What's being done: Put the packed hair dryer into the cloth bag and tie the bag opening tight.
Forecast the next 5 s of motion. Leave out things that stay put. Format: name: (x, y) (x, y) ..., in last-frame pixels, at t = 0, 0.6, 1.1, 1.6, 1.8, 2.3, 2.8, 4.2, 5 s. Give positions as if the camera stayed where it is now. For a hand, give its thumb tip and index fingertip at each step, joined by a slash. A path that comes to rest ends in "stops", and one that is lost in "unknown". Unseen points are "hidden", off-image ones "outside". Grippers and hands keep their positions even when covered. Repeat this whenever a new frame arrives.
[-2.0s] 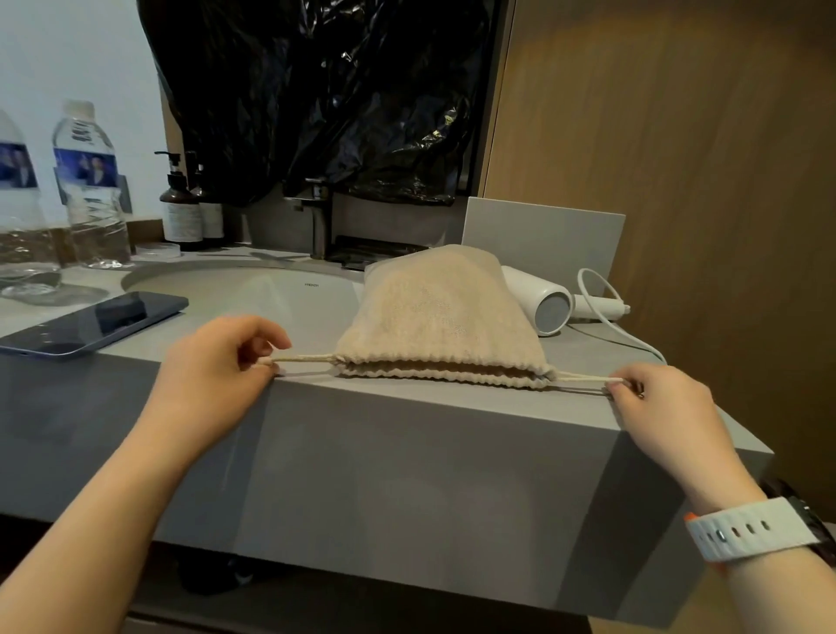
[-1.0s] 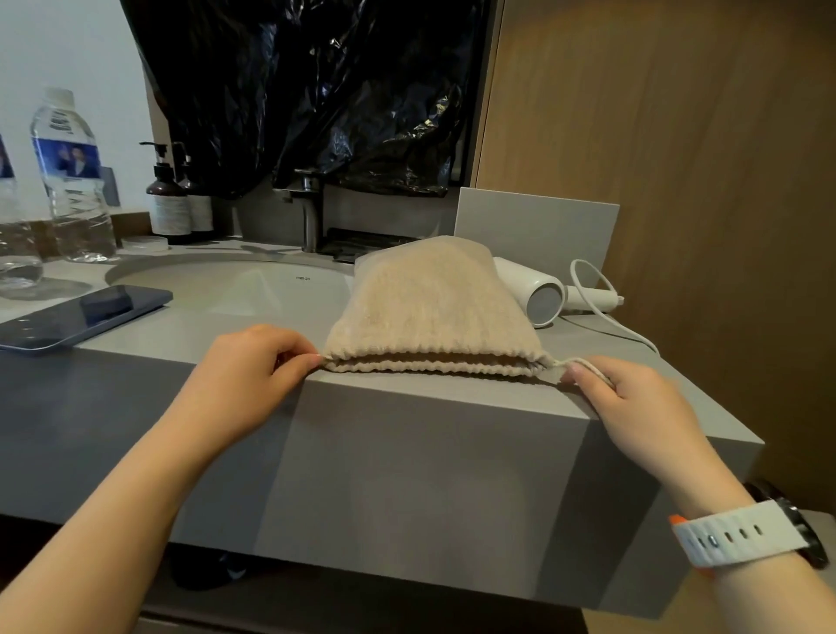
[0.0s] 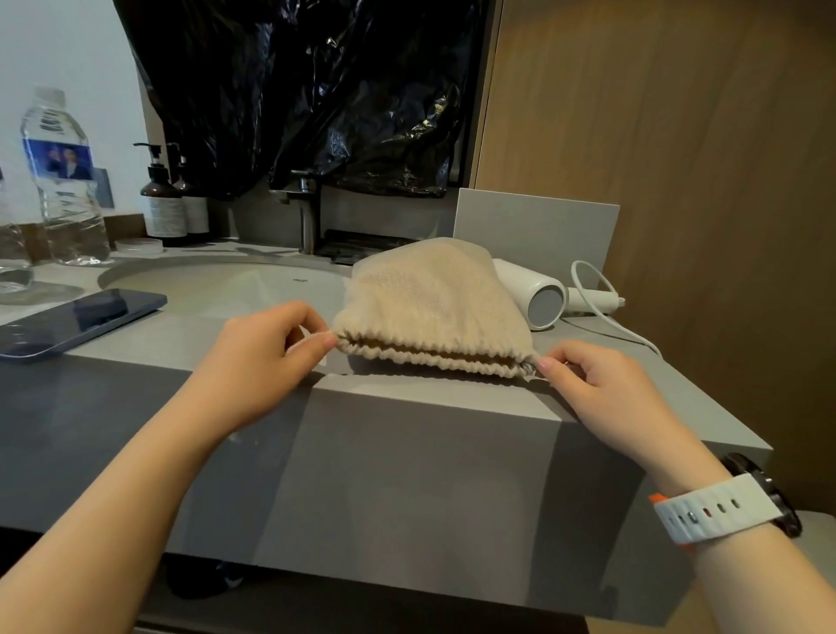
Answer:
left hand: (334, 329)/(329, 338) (377, 372)/(350, 363) (361, 347)/(359, 367) (325, 337)/(325, 357) (360, 352)/(355, 365) (398, 349)/(390, 365) (377, 356)/(355, 373) (413, 359)/(389, 375) (425, 296)/(434, 315)
right hand: (533, 351)/(533, 375) (500, 367)/(491, 352) (503, 358)/(498, 373) (548, 344)/(544, 358) (511, 357)/(506, 350) (473, 351)/(469, 357) (490, 356)/(507, 376) (483, 347)/(488, 369) (456, 350)/(474, 282)

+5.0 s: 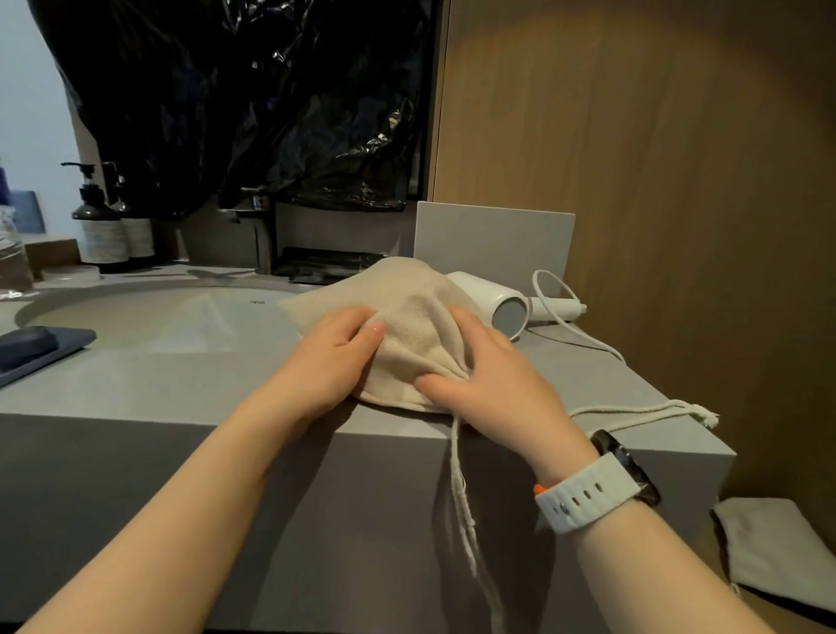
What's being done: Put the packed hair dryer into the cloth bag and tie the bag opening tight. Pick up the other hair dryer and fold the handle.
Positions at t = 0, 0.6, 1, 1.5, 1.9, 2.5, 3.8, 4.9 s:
beige drawstring cloth bag: (398, 327) (409, 325) (448, 366) (556, 466) outside outside (707, 616) (699, 625)
left hand: (382, 318)/(392, 337) (383, 313)/(415, 340) (456, 397)/(472, 382) (527, 453)/(443, 427) (678, 517)/(568, 450) outside/(797, 541) (688, 626)/(649, 583) (774, 486)/(765, 459)
right hand: (417, 375)/(433, 301) (426, 375)/(434, 336) (481, 426)/(482, 379) (639, 566)/(647, 555) outside outside outside/(737, 631) outside

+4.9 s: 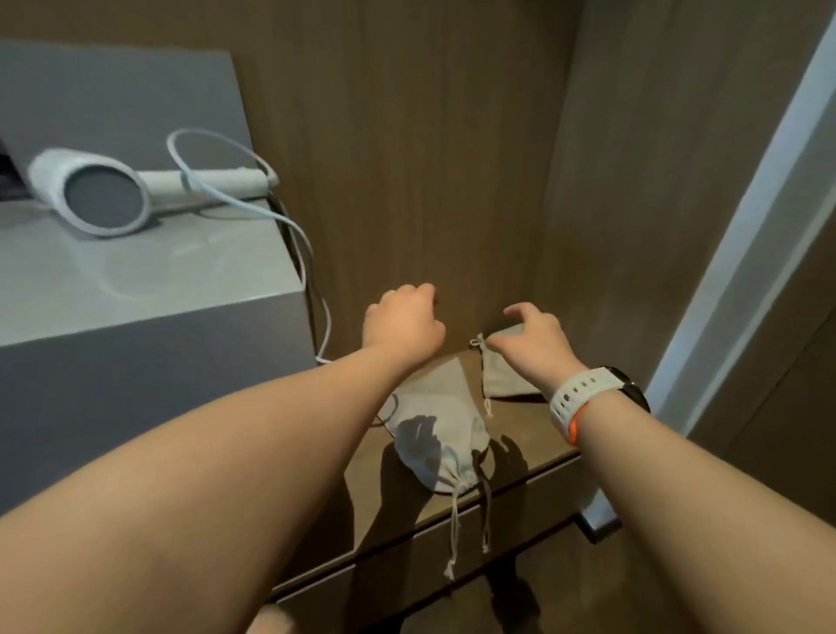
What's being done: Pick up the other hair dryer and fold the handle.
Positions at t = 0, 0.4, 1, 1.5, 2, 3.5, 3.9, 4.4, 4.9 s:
white folding hair dryer with cord: (111, 191) (111, 191) (111, 191) (88, 192) (12, 213) outside outside outside outside
left hand: (431, 313)/(433, 292) (345, 193)/(349, 166) (102, 219)/(98, 168) (34, 168)/(56, 180) outside outside outside outside outside/(2, 195)
right hand: (490, 332)/(501, 307) (420, 213)/(428, 190) (173, 217)/(182, 185) (144, 218)/(101, 180) (96, 232)/outside (75, 267)/(58, 234) (147, 245)/(107, 196) (231, 179)/(221, 136) (175, 141)/(148, 159)

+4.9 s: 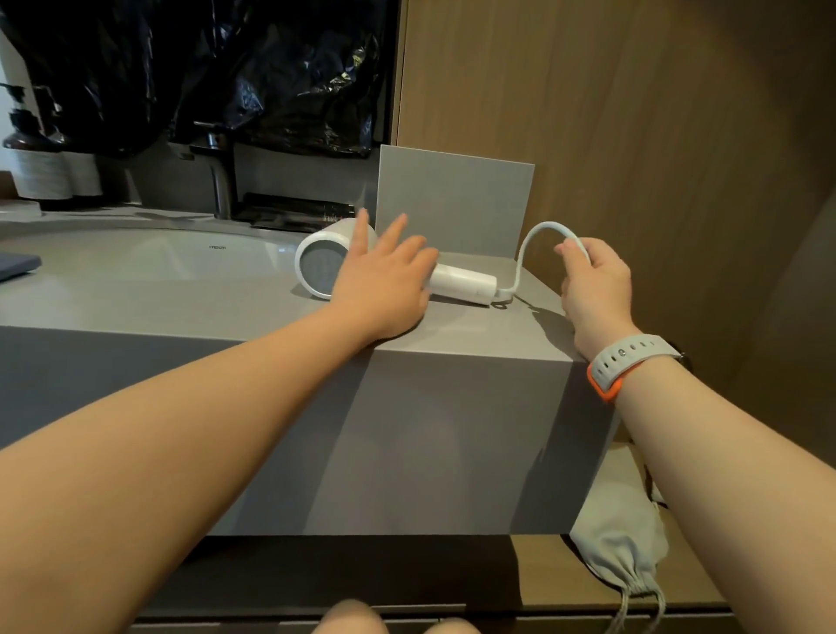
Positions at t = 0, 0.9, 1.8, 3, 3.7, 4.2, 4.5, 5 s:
white folding hair dryer with cord: (359, 265) (357, 259) (354, 257) (378, 248) (390, 262) (388, 262) (380, 244) (391, 202)
left hand: (428, 278)/(434, 251) (449, 249)/(454, 258) (457, 290)/(443, 231) (501, 219)/(484, 213) (507, 295)/(498, 273) (392, 232)/(387, 223) (390, 229)/(349, 214) (401, 201)/(362, 173)
right hand: (566, 240)/(550, 250) (625, 280)/(625, 318) (543, 239)/(536, 261) (545, 229)/(547, 267) (575, 271)/(554, 273) (458, 289)/(459, 274) (453, 256)/(453, 242) (450, 176)/(452, 196)

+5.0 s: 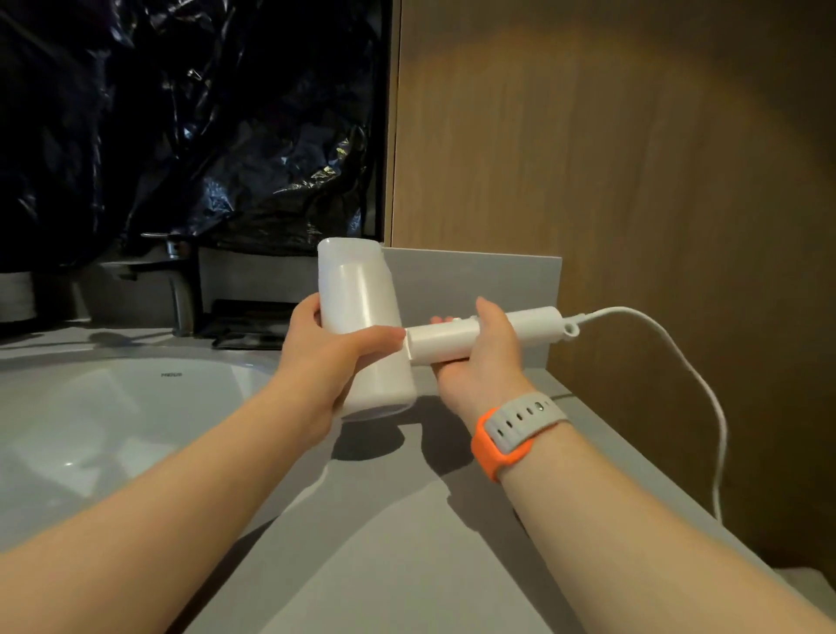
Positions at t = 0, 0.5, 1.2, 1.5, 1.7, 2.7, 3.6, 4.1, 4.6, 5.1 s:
white folding hair dryer with cord: (385, 335) (392, 346) (391, 341) (402, 347) (396, 346) (407, 355) (423, 374) (460, 336) (392, 338) (369, 353)
left hand: (400, 335)/(345, 293) (399, 329)/(351, 301) (401, 317)/(364, 297) (400, 313)/(379, 310) (393, 309)/(378, 303) (413, 342)/(396, 307) (427, 390)/(444, 337) (437, 415)/(419, 294) (334, 305)/(330, 310) (307, 336)/(318, 383)
right hand: (464, 292)/(466, 310) (528, 284)/(511, 307) (522, 290)/(505, 308) (547, 276)/(528, 292) (540, 281)/(526, 299) (510, 284)/(504, 307) (472, 305)/(476, 325) (530, 291)/(520, 314) (475, 286)/(453, 298) (536, 259)/(522, 260)

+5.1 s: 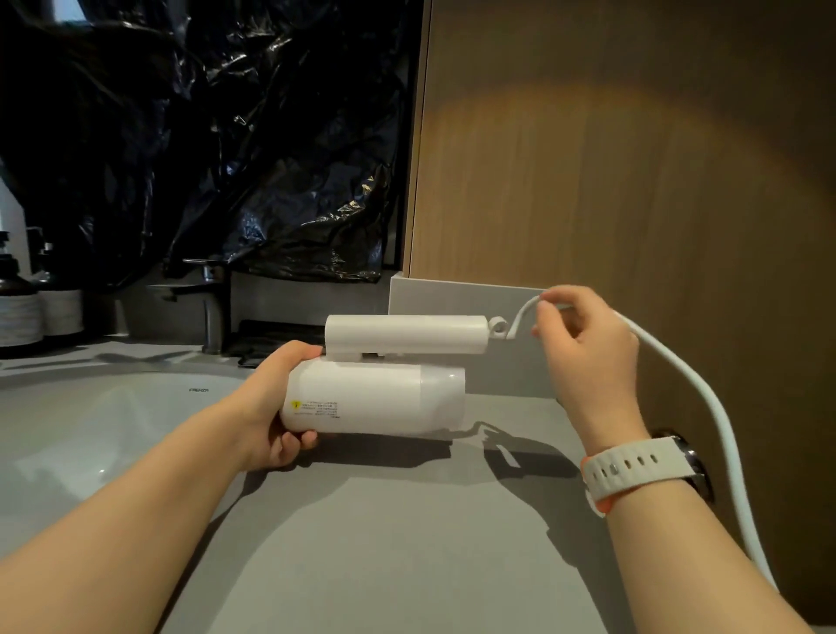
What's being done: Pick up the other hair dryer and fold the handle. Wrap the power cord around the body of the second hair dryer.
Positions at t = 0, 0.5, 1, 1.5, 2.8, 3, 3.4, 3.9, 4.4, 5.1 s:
white folding hair dryer with cord: (385, 379) (375, 377) (395, 388) (383, 325) (356, 322) (374, 358) (389, 371) (408, 391) (404, 391) (336, 313)
left hand: (328, 361)/(336, 405) (324, 365)/(337, 415) (345, 379)/(357, 437) (341, 360)/(366, 396) (333, 314)/(282, 311) (372, 344)/(335, 308) (390, 372)/(371, 324) (390, 400)/(394, 341) (331, 350)/(342, 361) (288, 338)/(318, 358)
right hand: (543, 297)/(530, 298) (554, 312)/(538, 299) (577, 325)/(565, 311) (446, 360)/(433, 337) (389, 387)/(395, 398) (395, 379)/(400, 383) (406, 390)/(426, 378) (405, 371)/(452, 356) (432, 412)/(466, 378) (466, 373)/(443, 357)

